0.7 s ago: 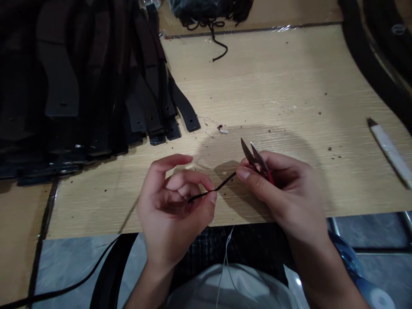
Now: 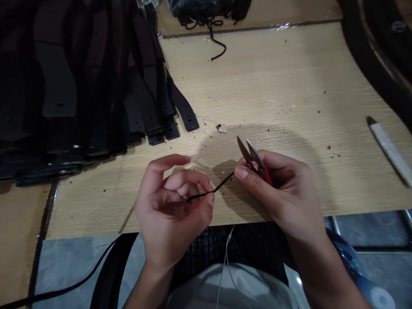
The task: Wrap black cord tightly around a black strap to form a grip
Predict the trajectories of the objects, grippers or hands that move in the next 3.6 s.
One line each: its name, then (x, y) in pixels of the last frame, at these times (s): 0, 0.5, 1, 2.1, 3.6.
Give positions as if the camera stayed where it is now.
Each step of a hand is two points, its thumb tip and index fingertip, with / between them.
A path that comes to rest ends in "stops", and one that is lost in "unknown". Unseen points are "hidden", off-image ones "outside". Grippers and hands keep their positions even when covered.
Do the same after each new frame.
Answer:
thin black cord: (214, 191) (213, 191) (213, 190) (213, 184) (172, 227)
red-handled thread snips: (257, 163) (255, 164) (254, 164) (255, 161) (275, 177)
left hand: (213, 191)/(189, 164) (215, 191)/(191, 164) (211, 191)/(196, 173) (205, 182)/(201, 180) (158, 232)/(164, 219)
right hand: (232, 169)/(236, 177) (232, 169)/(237, 178) (231, 170)/(238, 179) (232, 169)/(239, 176) (253, 176)/(248, 204)

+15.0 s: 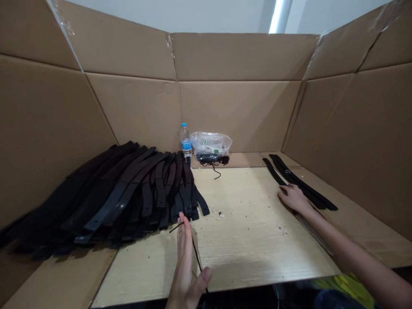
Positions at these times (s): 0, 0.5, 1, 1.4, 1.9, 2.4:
thin black cord: (194, 245) (197, 251) (200, 253) (195, 258) (195, 257) (186, 259)
left hand: (206, 263)/(185, 221) (214, 268)/(187, 222) (222, 264)/(194, 219) (214, 265)/(189, 219) (212, 258)/(186, 218) (190, 246)/(174, 221)
right hand: (280, 192)/(280, 187) (177, 173)/(177, 168) (169, 173)/(172, 169) (190, 172)/(193, 167) (211, 186)/(205, 182) (210, 220)/(201, 215)

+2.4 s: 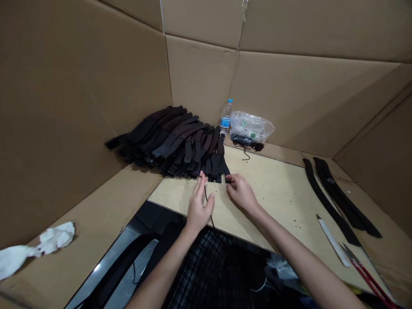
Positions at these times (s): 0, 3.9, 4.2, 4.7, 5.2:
thin black cord: (207, 199) (264, 251) (248, 245) (270, 217) (294, 201)
right hand: (230, 186)/(224, 180) (284, 260)/(301, 280) (263, 250)/(284, 267) (311, 216)/(311, 222) (336, 196)/(337, 202)

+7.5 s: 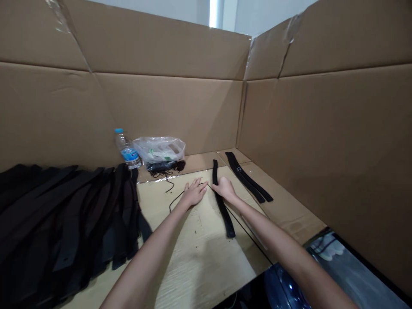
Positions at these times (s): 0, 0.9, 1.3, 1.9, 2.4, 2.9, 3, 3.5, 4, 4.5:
left hand: (207, 188)/(208, 183) (177, 235)/(181, 219) (114, 302)/(125, 285) (123, 301)/(125, 282) (128, 298)/(126, 274) (128, 296)/(128, 273) (128, 296)/(128, 273) (129, 297)/(128, 275) (129, 297)/(127, 276) (107, 286)/(119, 264)
right hand: (212, 185)/(217, 188) (178, 203)/(181, 198) (146, 251)/(136, 242) (146, 244)/(134, 238) (136, 254)/(126, 258) (133, 254)/(128, 252) (132, 253)/(127, 250) (127, 259)/(125, 251) (121, 259)/(119, 243) (122, 251)/(120, 232)

